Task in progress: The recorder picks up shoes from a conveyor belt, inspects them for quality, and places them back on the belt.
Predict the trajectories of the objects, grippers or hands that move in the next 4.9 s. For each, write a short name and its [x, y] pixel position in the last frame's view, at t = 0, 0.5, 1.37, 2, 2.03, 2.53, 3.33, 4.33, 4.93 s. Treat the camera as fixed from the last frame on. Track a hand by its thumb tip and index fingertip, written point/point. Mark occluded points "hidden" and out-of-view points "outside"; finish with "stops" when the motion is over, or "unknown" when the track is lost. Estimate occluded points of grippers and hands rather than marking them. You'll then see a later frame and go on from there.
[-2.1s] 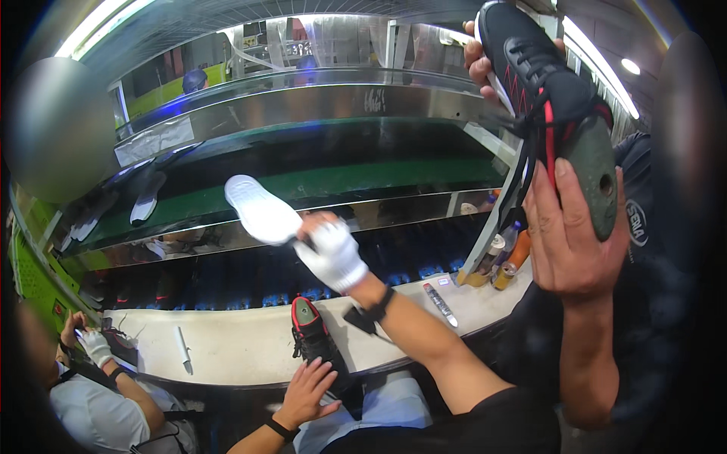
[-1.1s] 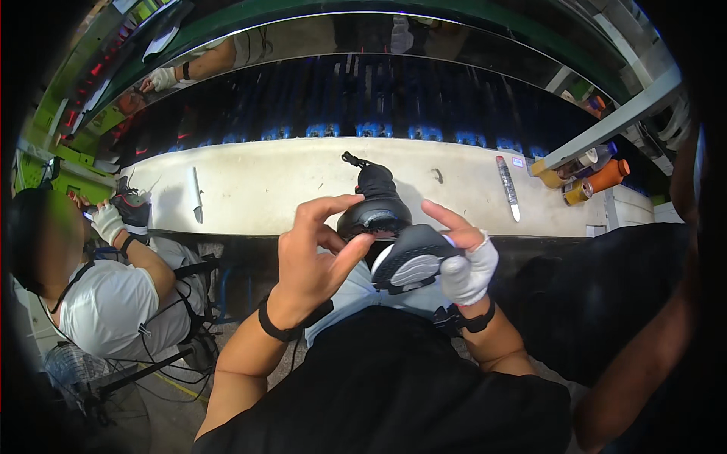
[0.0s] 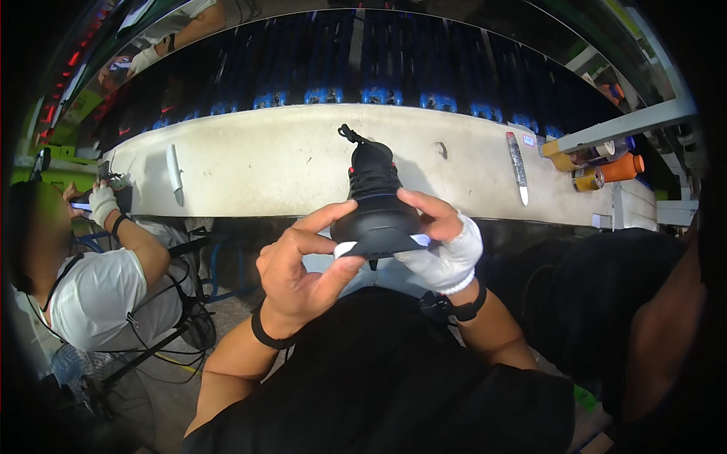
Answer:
black shoe upper with red trim: [375, 193] [326, 196] [307, 214] [411, 203] [410, 203] [405, 210] [319, 216] [362, 148] [430, 190]
white and black shoe sole: [381, 244] [323, 242] [312, 247] [426, 250] [426, 250] [416, 268] [355, 248] [403, 124] [469, 190]
left hand: [362, 253]/[329, 247] [332, 283]/[304, 194] [294, 279]/[262, 220] [417, 258]/[385, 231] [418, 259]/[385, 236] [424, 274]/[381, 226] [291, 244]/[274, 203] [353, 169]/[342, 107] [387, 218]/[421, 144]
right hand: [386, 254]/[419, 238] [341, 257]/[359, 230] [344, 245]/[358, 220] [419, 295]/[463, 201] [417, 297]/[463, 203] [408, 293]/[449, 238] [453, 153]/[414, 145] [392, 102]/[384, 62] [463, 160]/[463, 123]

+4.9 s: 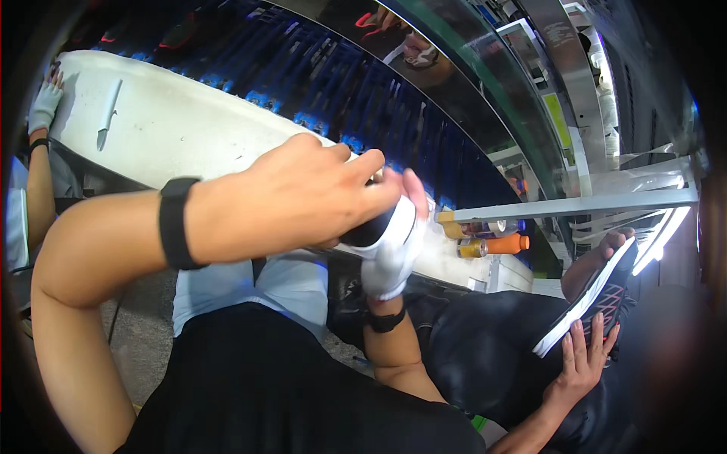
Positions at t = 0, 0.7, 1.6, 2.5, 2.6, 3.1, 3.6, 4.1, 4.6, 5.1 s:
black shoe upper with red trim: [361, 221] [232, 209] [247, 211] [223, 210] [225, 212] [308, 208] [354, 200] [346, 180] [552, 53] [599, 32]
white and black shoe sole: [393, 229] [227, 254] [264, 259] [237, 247] [237, 249] [316, 256] [342, 238] [334, 218] [468, 49] hidden
left hand: [320, 235]/[375, 183] [228, 279]/[226, 194] [257, 272]/[242, 179] [195, 254]/[194, 203] [197, 256]/[195, 207] [266, 226]/[260, 161] [247, 170]/[241, 141] [244, 175]/[242, 153] [242, 173]/[240, 154] [238, 172]/[237, 153]
right hand: [393, 206]/[399, 177] [244, 258]/[272, 242] [324, 226]/[319, 204] [266, 257]/[283, 216] [268, 258]/[284, 218] [309, 291]/[360, 213] [383, 268]/[416, 196] [366, 220]/[403, 154] [512, 58]/[616, 46] outside

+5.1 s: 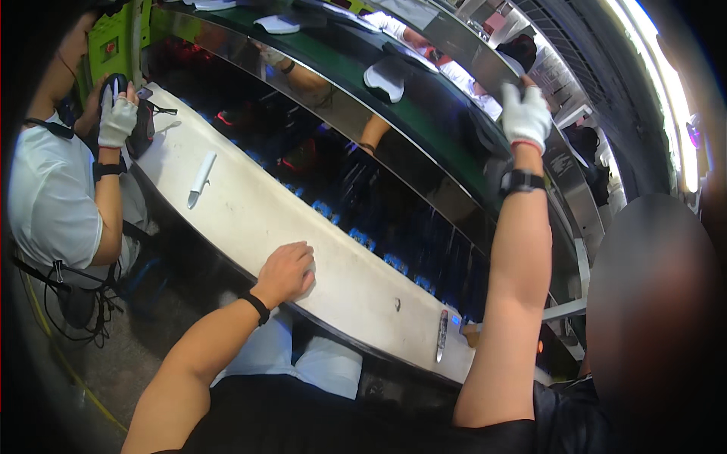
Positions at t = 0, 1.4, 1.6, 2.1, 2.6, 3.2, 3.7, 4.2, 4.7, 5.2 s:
black shoe upper with red trim: [294, 157] [309, 147] [309, 151] [345, 210] [306, 233] [306, 233] [324, 246] [373, 303] [386, 308] [376, 314]
left hand: [310, 274]/[311, 259] [325, 166]/[321, 142] [326, 169]/[320, 142] [310, 207]/[336, 182] [362, 323]/[388, 310] [442, 393]/[443, 374] [339, 314]/[357, 303] [392, 343]/[403, 311] [396, 334]/[419, 318] [362, 339]/[395, 323]
right hand: [506, 83]/[526, 76] [456, 158]/[460, 166] [455, 160]/[460, 167] [456, 159]/[459, 167] [460, 161]/[465, 168] [461, 158]/[466, 165] [460, 158]/[463, 165] [458, 159]/[459, 160] [427, 137]/[422, 132] [424, 169]/[440, 147]

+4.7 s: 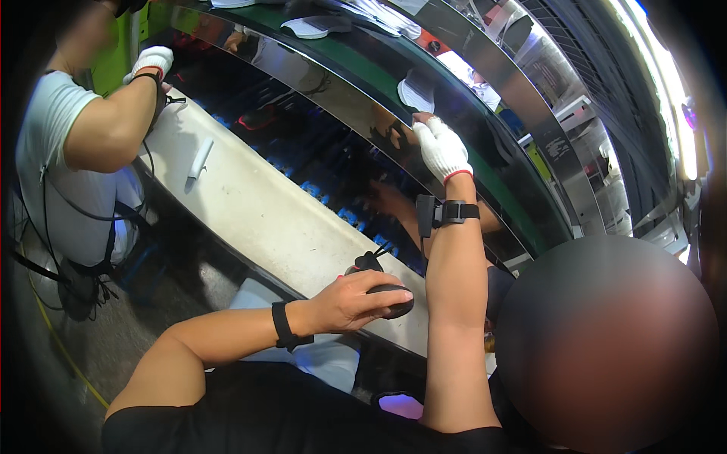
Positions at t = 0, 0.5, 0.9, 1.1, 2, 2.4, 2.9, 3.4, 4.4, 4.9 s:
black shoe upper with red trim: [378, 286] [369, 292] [374, 293] [357, 285] [359, 287] [354, 291] [336, 287] [288, 273] [264, 277] [380, 305]
white and black shoe sole: [417, 90] [417, 90] [433, 114] [438, 175] [371, 313] [366, 315] [348, 305] [304, 296] [280, 298] [387, 317]
left hand: [389, 313]/[411, 296] [356, 317]/[387, 300] [361, 325]/[397, 311] [339, 310]/[368, 292] [342, 330]/[329, 312] [342, 333]/[322, 311] [323, 312]/[305, 291] [289, 308]/[292, 254] [256, 306]/[242, 255] [356, 336]/[362, 308]
right hand: [420, 123]/[415, 119] [417, 154]/[432, 133] [424, 147]/[438, 143] [435, 242]/[448, 245] [363, 345]/[371, 328] [343, 337]/[371, 332] [326, 321]/[350, 325] [310, 322]/[325, 310] [287, 307]/[305, 302] [354, 363]/[410, 315]

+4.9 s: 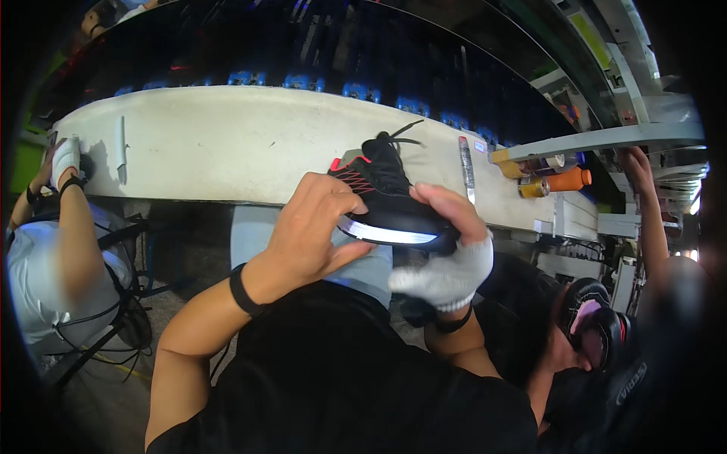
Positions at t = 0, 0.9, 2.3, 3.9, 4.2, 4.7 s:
black shoe upper with red trim: [386, 191] [371, 198] [342, 127] [363, 189] [326, 189] [329, 206]
white and black shoe sole: [389, 235] [379, 246] [408, 126] [362, 231] [322, 235] [335, 257]
left hand: [372, 239]/[360, 207] [351, 245]/[333, 222] [338, 151]/[333, 87] [366, 273]/[380, 165] [328, 261]/[317, 174] [327, 266]/[336, 211]
right hand: [376, 286]/[431, 198] [381, 268]/[424, 217] [454, 114]/[435, 82] [366, 221]/[390, 191] [342, 231]/[363, 209] [352, 250]/[357, 172]

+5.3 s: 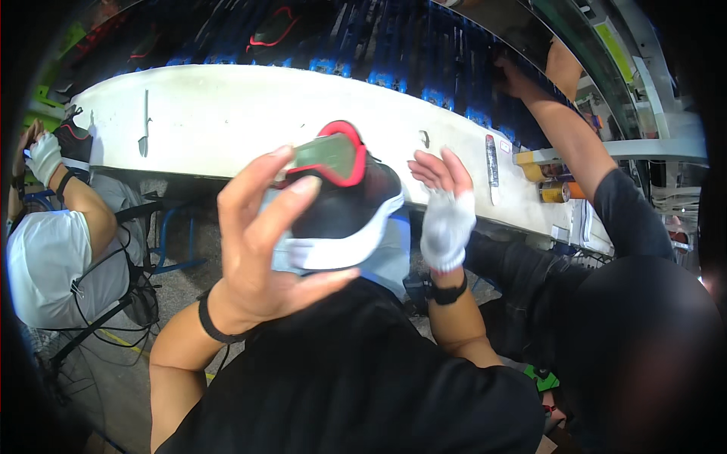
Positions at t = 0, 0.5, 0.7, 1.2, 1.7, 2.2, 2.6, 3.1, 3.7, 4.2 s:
black shoe upper with red trim: [338, 187] [459, 181] [456, 183] [460, 165] [681, 188] hidden hidden hidden hidden hidden
white and black shoe sole: [344, 244] [460, 227] [440, 227] [451, 200] [640, 242] hidden hidden hidden hidden hidden
black shoe upper with red trim: [273, 28] [273, 28] [273, 28] [273, 28] [273, 28] [273, 28] [273, 28] [279, 35] [317, 145] [294, 129]
left hand: [351, 264]/[312, 177] [422, 219]/[425, 133] [411, 214]/[421, 139] [296, 158]/[299, 122] [298, 161]/[296, 139] [289, 157]/[289, 136] [276, 129]/[281, 107] [314, 41]/[303, 14] [282, 125]/[316, 103] [324, 203]/[346, 185]
right hand: [436, 204]/[440, 150] [474, 240]/[529, 187] [448, 235]/[515, 197] [413, 201]/[488, 150] [625, 206]/[698, 208] unknown

